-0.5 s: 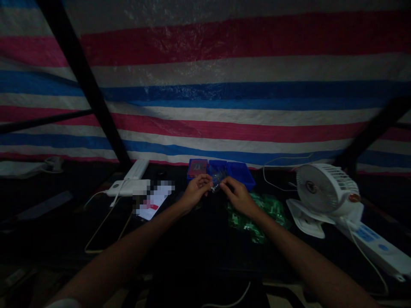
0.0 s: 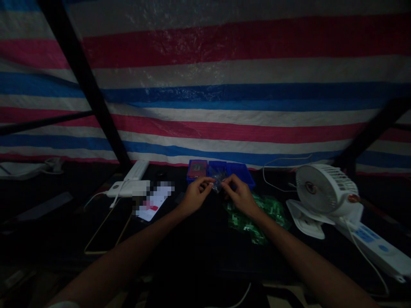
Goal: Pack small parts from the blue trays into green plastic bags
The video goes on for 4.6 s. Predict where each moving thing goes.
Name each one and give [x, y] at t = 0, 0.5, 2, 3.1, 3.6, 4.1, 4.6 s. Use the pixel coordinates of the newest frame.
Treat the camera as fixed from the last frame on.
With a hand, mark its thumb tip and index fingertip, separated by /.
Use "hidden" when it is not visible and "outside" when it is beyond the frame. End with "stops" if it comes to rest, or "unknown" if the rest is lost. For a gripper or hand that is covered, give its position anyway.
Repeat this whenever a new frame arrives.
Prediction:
left hand: [213, 185]/[214, 182] [213, 185]/[213, 185] [212, 187]/[214, 187] [213, 191]/[208, 196] [215, 189]/[214, 191] [215, 191]/[214, 195] [219, 205]/[211, 200]
right hand: [223, 184]/[225, 187] [221, 187]/[219, 185] [225, 183]/[223, 176] [227, 180]/[225, 176] [225, 182]/[222, 181] stops

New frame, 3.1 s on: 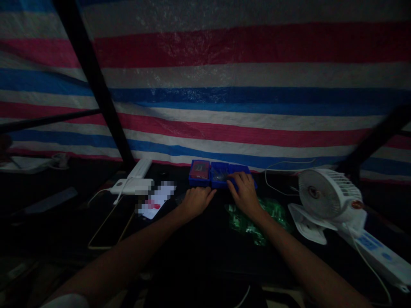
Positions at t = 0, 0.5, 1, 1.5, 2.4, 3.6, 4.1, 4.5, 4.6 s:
small clear plastic bag: hidden [205, 206] [205, 209] [209, 203] [216, 192] [217, 186] stops
left hand: [215, 192]/[209, 197] [217, 190]/[216, 192] [217, 192]/[216, 196] [221, 206]/[213, 201] [217, 191]/[216, 184] [214, 185]/[214, 190] [216, 188]/[217, 190] stops
right hand: [229, 182]/[227, 178] [228, 183]/[224, 182] [227, 185]/[224, 184] [227, 184]/[223, 184] [221, 193]/[220, 190] stops

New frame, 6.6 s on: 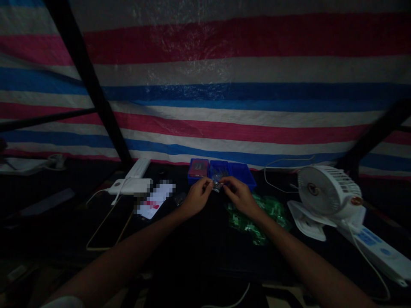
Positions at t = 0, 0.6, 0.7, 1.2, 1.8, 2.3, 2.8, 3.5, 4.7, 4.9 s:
small clear plastic bag: [216, 184] [219, 181] [218, 183] [216, 182] [218, 183] [229, 178] hidden hidden hidden hidden
left hand: [213, 184]/[213, 187] [216, 187]/[216, 183] [215, 186]/[215, 187] [211, 184]/[214, 177] [214, 186]/[215, 187] [213, 189]/[213, 191] [214, 192]/[213, 196] [212, 192]/[208, 193] [218, 200]/[212, 194] [221, 205]/[217, 194]
right hand: [224, 187]/[220, 183] [225, 184]/[223, 183] [224, 185]/[223, 182] [222, 187]/[220, 186] [224, 185]/[224, 184] [237, 177]/[237, 177] [237, 174]/[238, 172] [232, 177]/[229, 176] [233, 177]/[229, 175] [227, 182]/[223, 183]

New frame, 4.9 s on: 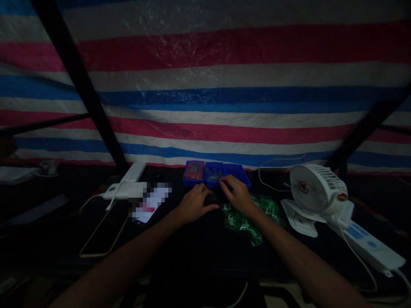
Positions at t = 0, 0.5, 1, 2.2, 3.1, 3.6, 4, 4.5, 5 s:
small clear plastic bag: hidden [212, 198] [212, 197] [213, 194] [214, 192] [214, 191] [212, 187] stops
left hand: [217, 206]/[213, 195] [214, 201]/[211, 198] [209, 194]/[210, 195] [211, 192]/[212, 196] [212, 192]/[212, 197] [211, 191]/[213, 196] [208, 188]/[213, 185] [209, 190]/[210, 190] [208, 188]/[209, 181]
right hand: [222, 184]/[218, 184] [217, 197]/[211, 197] [216, 197]/[215, 200] [216, 192]/[216, 192] [217, 190]/[216, 190] [218, 190]/[219, 190] [218, 187]/[218, 184] [216, 188]/[214, 188] [219, 187]/[215, 187]

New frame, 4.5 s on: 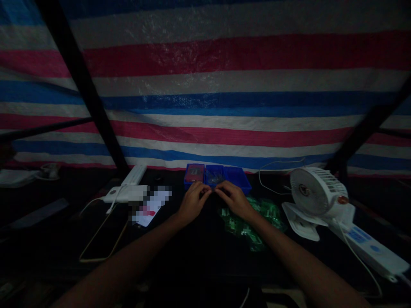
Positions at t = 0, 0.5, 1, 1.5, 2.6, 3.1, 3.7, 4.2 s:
left hand: [210, 192]/[211, 193] [209, 191]/[209, 184] [209, 190]/[210, 193] [208, 189]/[209, 194] [206, 187]/[207, 192] [208, 190]/[212, 181] stops
right hand: [217, 191]/[215, 191] [219, 190]/[215, 190] [217, 190]/[217, 193] [219, 189]/[218, 191] [221, 186]/[221, 190] [223, 184]/[221, 189] [224, 183]/[222, 188] [221, 186]/[219, 190]

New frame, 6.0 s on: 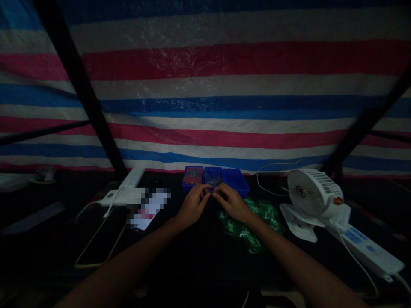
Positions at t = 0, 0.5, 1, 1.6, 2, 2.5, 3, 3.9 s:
right hand: [214, 194]/[214, 197] [215, 194]/[214, 195] [216, 192]/[214, 193] [216, 192]/[214, 194] [217, 191]/[215, 193] [219, 189]/[217, 192] stops

